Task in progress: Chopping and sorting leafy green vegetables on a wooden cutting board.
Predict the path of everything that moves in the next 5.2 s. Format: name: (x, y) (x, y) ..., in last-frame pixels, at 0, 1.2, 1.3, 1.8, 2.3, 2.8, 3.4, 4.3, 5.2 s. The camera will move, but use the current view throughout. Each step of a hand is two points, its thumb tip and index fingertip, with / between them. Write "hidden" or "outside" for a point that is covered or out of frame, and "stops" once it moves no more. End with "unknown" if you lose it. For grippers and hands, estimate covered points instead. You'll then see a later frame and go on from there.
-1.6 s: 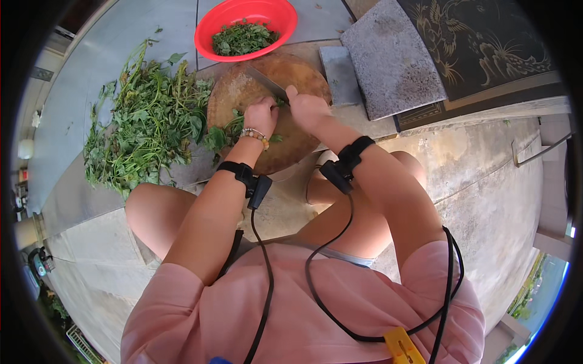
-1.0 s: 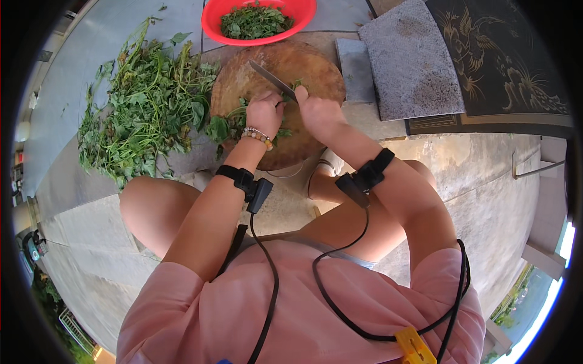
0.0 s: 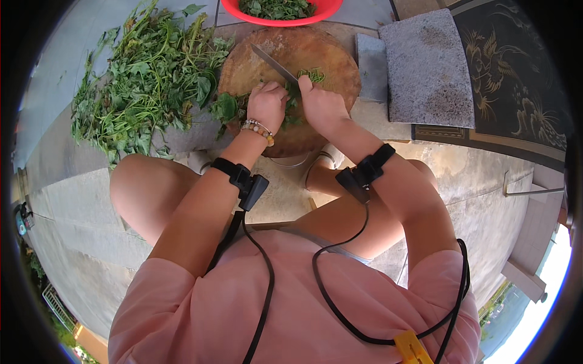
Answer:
steel cleaver with black handle: (280, 68) (284, 68) (287, 66) (271, 74) (281, 74) (276, 72) (266, 76) (268, 69) (271, 73)
bunch of leafy greens: (258, 106) (259, 102) (257, 105) (262, 103) (270, 101) (276, 99) (280, 93) (280, 91) (280, 97)
left hand: (285, 97)/(285, 95) (277, 107)/(283, 95) (276, 107)/(280, 95) (277, 110)/(278, 103) (279, 100)/(281, 92) (274, 102)/(267, 88) (272, 108)/(274, 104) (275, 106)/(276, 104) (271, 113)/(262, 93)
right hand: (310, 98)/(309, 90) (308, 91)/(310, 82) (314, 95)/(315, 85) (299, 103)/(300, 93) (313, 106)/(312, 97) (301, 97)/(305, 89) (295, 102)/(295, 94) (294, 95)/(298, 88) (296, 98)/(301, 90)

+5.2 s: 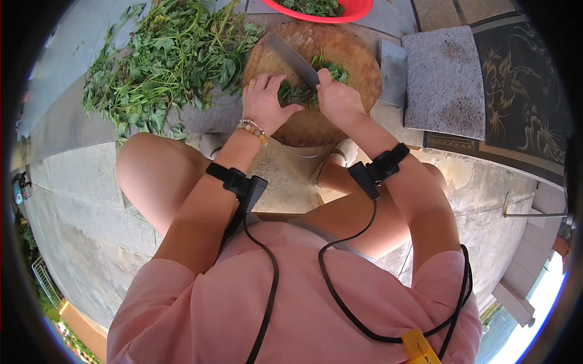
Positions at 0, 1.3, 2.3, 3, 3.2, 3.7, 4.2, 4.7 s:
steel cleaver with black handle: (299, 64) (276, 77) (276, 79) (265, 83) (302, 54) (351, 63) (352, 72) (349, 16)
bunch of leafy greens: (305, 87) (314, 81) (321, 78) (321, 78) (304, 93) (329, 72) (346, 58) (319, 6)
left hand: (294, 102)/(288, 81) (269, 113)/(269, 108) (274, 115)/(275, 112) (273, 113)/(273, 112) (287, 110)/(276, 92) (330, 81)/(319, 50) (354, 56)/(347, 42) outside
right hand: (321, 91)/(326, 84) (305, 105)/(307, 96) (306, 105)/(307, 97) (291, 105)/(297, 97) (326, 81)/(334, 75) (366, 97)/(369, 91) (343, 91)/(346, 90) (347, 24)/(348, 23)

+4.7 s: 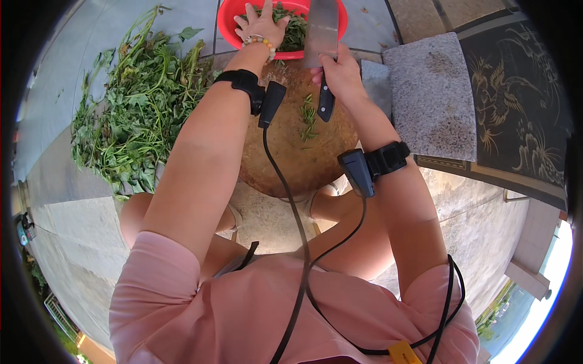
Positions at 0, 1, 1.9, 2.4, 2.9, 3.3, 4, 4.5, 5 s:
steel cleaver with black handle: (322, 45) (346, 77) (331, 108) (324, 112) (321, 115) (321, 114) (305, 119) (304, 61) (308, 69)
red plastic basin: (282, 24) (282, 24) (282, 24) (285, 23) (269, 26) (278, 27) (272, 18) stops
left hand: (285, 19)/(270, 1) (300, 82)/(285, 61) (313, 109)/(297, 79) (275, 56)/(278, 45) (269, 59)/(278, 48) (268, 54)/(272, 38) (316, 106)/(294, 82) (318, 36)/(310, 15) (176, 30)/(181, 30)
right hand: (321, 55)/(323, 53) (371, 95)/(371, 86) (344, 123)/(341, 121) (341, 125)/(338, 124) (340, 130)/(339, 129) (340, 130)/(340, 130) (309, 146)/(311, 147) (304, 84)/(298, 84) (317, 83)/(314, 84)

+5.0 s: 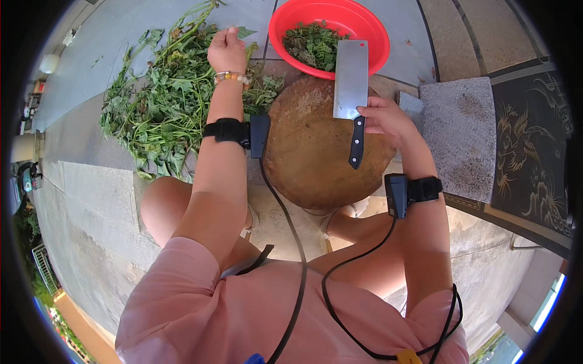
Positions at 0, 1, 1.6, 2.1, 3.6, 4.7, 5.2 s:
steel cleaver with black handle: (352, 93) (333, 140) (331, 142) (331, 144) (321, 162) stops
long leafy vine stem: hidden hidden (238, 76) (197, 90) (232, 91) (250, 104) (214, 109)
small leaf on a thin stalk: hidden hidden hidden hidden (279, 129) (319, 121) (358, 79)
left hand: (233, 29)/(238, 30) (223, 80)/(224, 81) (236, 75)/(237, 81) (180, 53)/(188, 50) (232, 73)/(250, 69) (264, 100)/(260, 103) (222, 91)/(226, 101)
right hand: (358, 108)/(354, 108) (353, 154)/(358, 147) (351, 153)/(356, 145) (350, 157)/(359, 149) (316, 74)/(297, 72) (370, 66)/(383, 32) (427, 61)/(435, 37)

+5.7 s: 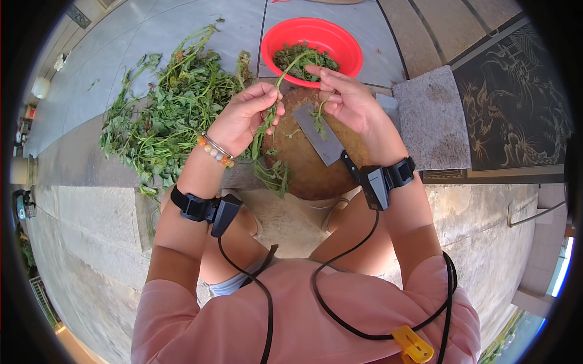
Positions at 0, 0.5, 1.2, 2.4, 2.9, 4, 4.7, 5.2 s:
long leafy vine stem: (271, 107) (271, 115) (236, 105) (271, 115) (271, 112) (272, 109) (261, 107) (272, 105)
small leaf on a thin stalk: (318, 119) (317, 129) (357, 104) (290, 109) (293, 111) hidden (318, 110) (326, 118)
left hand: (276, 93)/(278, 99) (272, 94)/(284, 96) (234, 81)/(249, 73) (282, 105)/(280, 101) (276, 107)/(272, 102) (273, 108)/(276, 112) (261, 93)/(270, 97) (273, 95)/(280, 103)
right hand: (324, 75)/(311, 72) (325, 76)/(319, 88) (360, 82)/(359, 88) (305, 77)/(302, 97) (311, 84)/(306, 92) (324, 82)/(323, 84) (319, 86)/(317, 88) (309, 73)/(302, 75)

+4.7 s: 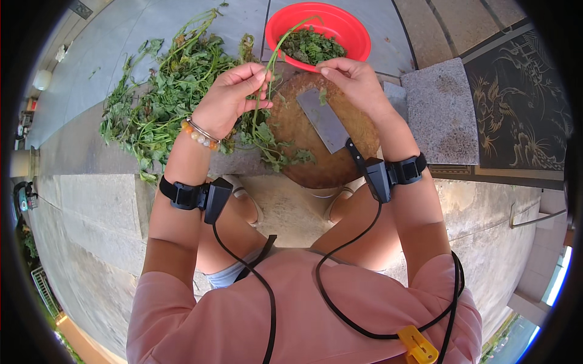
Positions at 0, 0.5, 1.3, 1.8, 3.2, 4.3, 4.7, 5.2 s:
long leafy vine stem: (262, 89) (274, 87) (275, 98) (265, 104) (267, 103) (197, 109) (220, 106) (243, 96)
small leaf on a thin stalk: (322, 95) (331, 103) hidden hidden hidden (323, 149) hidden hidden
left hand: (263, 74)/(272, 79) (275, 76)/(282, 85) (279, 80)/(288, 85) (275, 83)/(282, 81) (272, 74)/(280, 71) (178, 54)/(184, 55) (215, 56)/(218, 56) (242, 56)/(252, 57)
right hand: (324, 69)/(322, 72) (314, 55)/(307, 57) (292, 73)/(289, 78) (312, 70)/(312, 67) (282, 78)/(278, 81) (300, 125)/(298, 129) (304, 118)/(303, 116) (260, 122)/(257, 118)

